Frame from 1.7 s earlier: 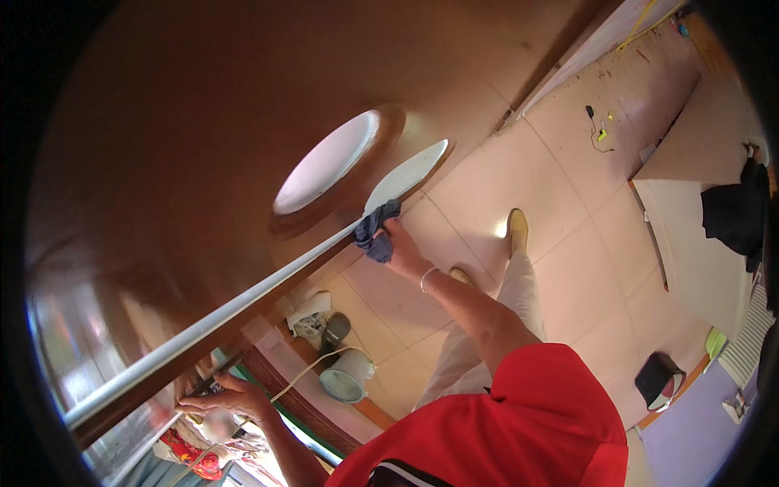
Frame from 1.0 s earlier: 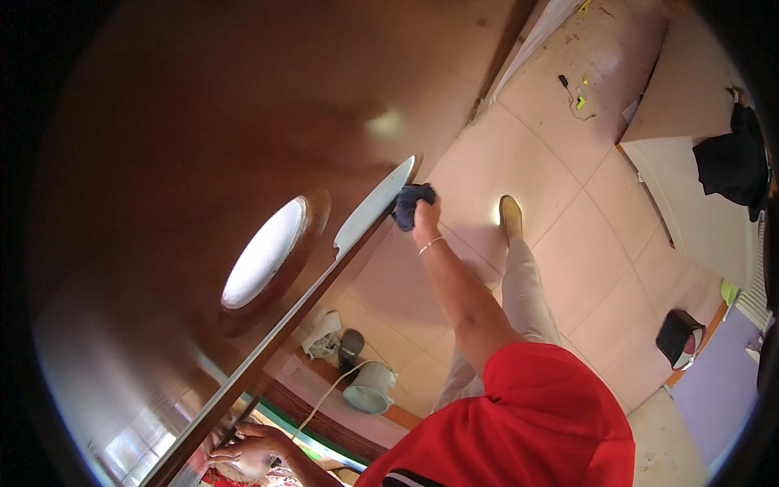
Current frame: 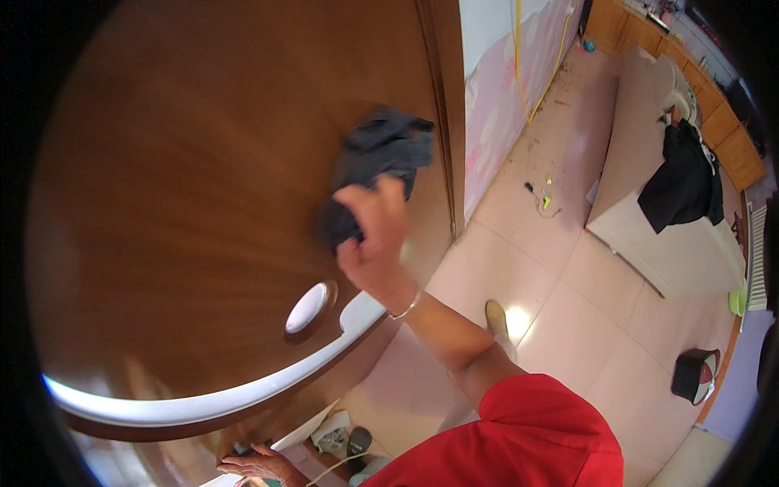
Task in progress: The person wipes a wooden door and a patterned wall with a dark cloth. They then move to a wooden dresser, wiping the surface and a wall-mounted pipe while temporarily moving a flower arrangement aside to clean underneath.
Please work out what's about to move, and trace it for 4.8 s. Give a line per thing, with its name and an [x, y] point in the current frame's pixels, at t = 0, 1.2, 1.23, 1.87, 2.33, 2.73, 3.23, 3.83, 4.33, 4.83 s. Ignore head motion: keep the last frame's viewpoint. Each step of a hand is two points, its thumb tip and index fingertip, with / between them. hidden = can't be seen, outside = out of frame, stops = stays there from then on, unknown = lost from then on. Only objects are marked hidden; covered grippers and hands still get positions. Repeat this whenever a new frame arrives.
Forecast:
dark cloth: [377, 164] hidden hidden hidden hidden hidden hidden hidden outside outside
left hand: [252, 442]/[223, 459] [266, 432]/[224, 438] [271, 427]/[227, 432] [268, 352]/[201, 360] [272, 354]/[203, 364] [281, 353]/[207, 363] [301, 352]/[225, 354] [291, 367]/[222, 362] [286, 379]/[217, 360] [271, 293]/[219, 263]

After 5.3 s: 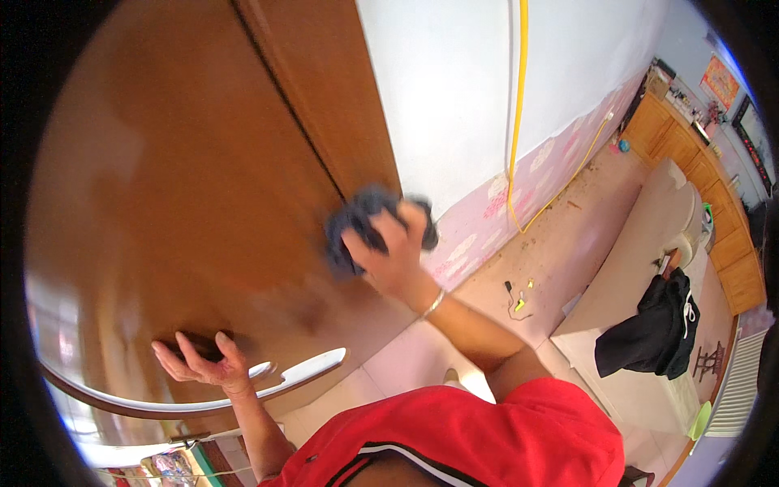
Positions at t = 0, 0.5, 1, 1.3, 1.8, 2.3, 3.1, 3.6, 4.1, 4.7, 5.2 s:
dark cloth: [375, 226] [387, 268] [465, 227] [428, 276] [401, 297] [404, 278] [435, 263] [426, 265] [452, 253] [454, 271] [478, 237]
left hand: [216, 331]/[175, 332] [217, 339]/[173, 332] [287, 373]/[278, 350] [332, 357]/[335, 332] [363, 297]/[372, 267] [355, 293]/[357, 262] [349, 299]/[347, 263] [366, 337]/[366, 313] [403, 345]/[405, 330] [406, 325]/[406, 316] [445, 331]/[433, 328]
right hand: [360, 243]/[343, 236] [384, 283]/[391, 257] [451, 228]/[465, 212] [424, 274]/[434, 264] [401, 300]/[415, 287] [397, 283]/[410, 276] [438, 262]/[443, 254] [426, 266]/[438, 257] [452, 253]/[463, 250] [462, 268]/[467, 269] [473, 239]/[483, 236]

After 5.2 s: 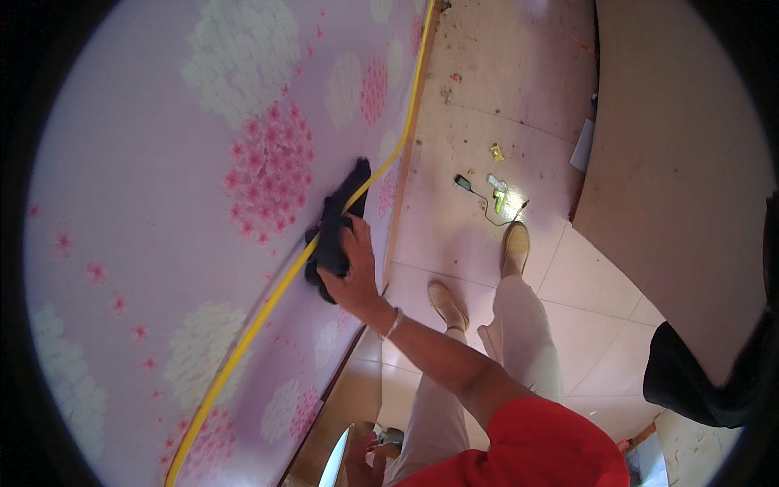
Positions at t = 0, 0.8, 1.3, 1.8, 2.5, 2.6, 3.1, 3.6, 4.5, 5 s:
dark cloth: [337, 229] [403, 175] [259, 96] [257, 163] [389, 10] outside outside outside outside hidden
left hand: [384, 449]/[374, 433] [280, 473]/[211, 441] outside/[132, 454] [215, 471]/[134, 406] [244, 304]/[223, 249] [221, 318]/[220, 279] [176, 328]/[227, 313] [86, 141]/[163, 146] [177, 245]/[190, 234] [198, 213]/[210, 205]
right hand: [331, 247]/[347, 208] [401, 165]/[415, 138] [243, 120]/[255, 56] [264, 154]/[269, 96] [398, 15]/outside [376, 3]/outside outside outside unknown

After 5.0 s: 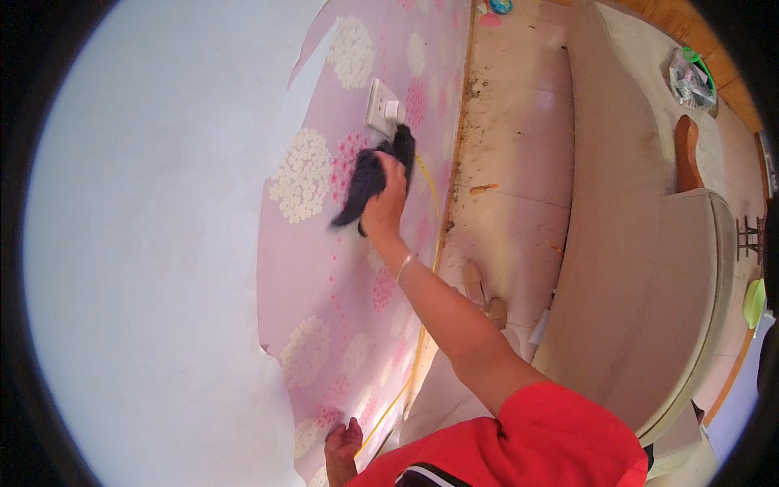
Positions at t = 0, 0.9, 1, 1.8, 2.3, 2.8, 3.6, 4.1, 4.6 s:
dark cloth: [374, 177] [353, 33] [360, 23] [430, 163] [433, 196] [431, 149] [433, 135] [408, 66] [392, 29]
left hand: [340, 424]/[341, 420] [341, 365]/[358, 366] [339, 363]/[358, 365] [332, 358]/[354, 359] [335, 315]/[352, 318] [336, 320]/[356, 327] [340, 308]/[362, 304] [339, 328]/[355, 318] [358, 313]/[367, 306]
right hand: [368, 186]/[371, 157] [359, 45]/[356, 13] [375, 15]/outside [426, 156]/[430, 147] [428, 188]/[430, 183] [439, 144]/[438, 131] [430, 130]/[430, 125] [401, 77]/[404, 56] [370, 45]/[374, 19]

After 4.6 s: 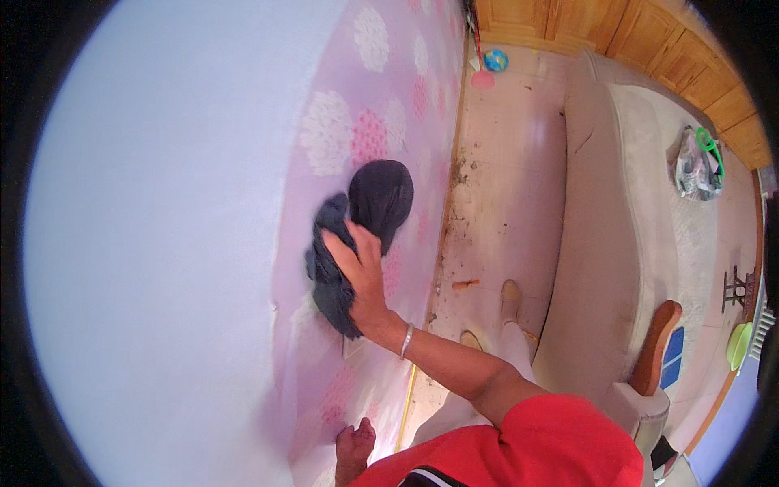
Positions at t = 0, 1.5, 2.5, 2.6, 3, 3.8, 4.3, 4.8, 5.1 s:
dark cloth: [354, 237] [402, 146] [422, 170] [420, 166] [429, 211] [435, 139] [403, 52] [401, 13] outside
left hand: [349, 427]/[356, 422] [313, 311]/[317, 294] [334, 282]/[357, 294] [343, 298]/[354, 309] [350, 312]/[345, 321] [339, 279]/[353, 281] [364, 250]/[377, 254] [368, 95]/[383, 101] [340, 90]/[370, 101]
right hand: [332, 265]/[332, 226] [407, 145]/[409, 128] [431, 164]/[429, 157] [421, 168]/[421, 155] [438, 204]/[432, 205] [431, 132]/[439, 126] [396, 60]/[404, 39] [404, 19]/outside outside

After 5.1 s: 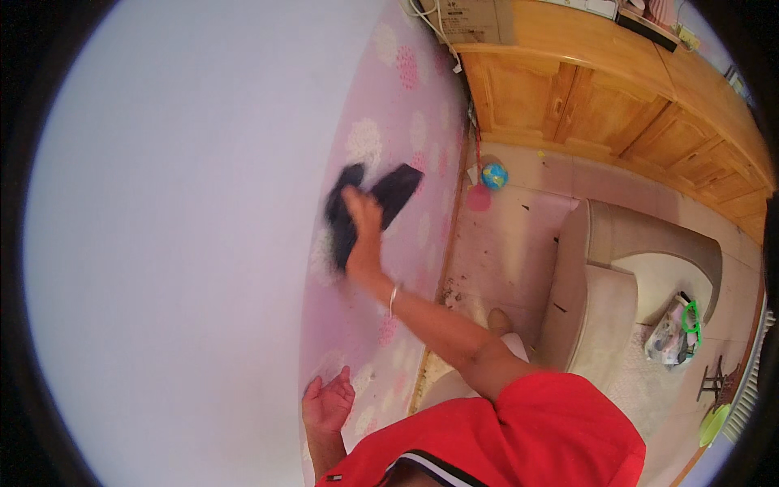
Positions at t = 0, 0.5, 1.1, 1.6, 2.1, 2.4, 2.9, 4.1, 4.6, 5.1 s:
dark cloth: [363, 209] [373, 257] [393, 251] [410, 224] [436, 250] [455, 185] [393, 162] [437, 108] [431, 86] [450, 159]
left hand: [315, 375]/[339, 370] [314, 378]/[333, 369] [338, 370]/[358, 370] [356, 343]/[372, 344] [372, 338]/[375, 340] [353, 328]/[365, 333] [353, 334]/[366, 333] [361, 244]/[382, 240] [363, 238]/[370, 235] [363, 228]/[370, 228]
right hand: [347, 223]/[347, 194] [376, 264]/[375, 233] [395, 255]/[397, 226] [410, 219]/[415, 207] [445, 233]/[446, 232] [459, 178]/[462, 174] [385, 165]/[388, 141] [433, 103]/[435, 94] [434, 81]/[432, 69] [455, 142]/[448, 138]

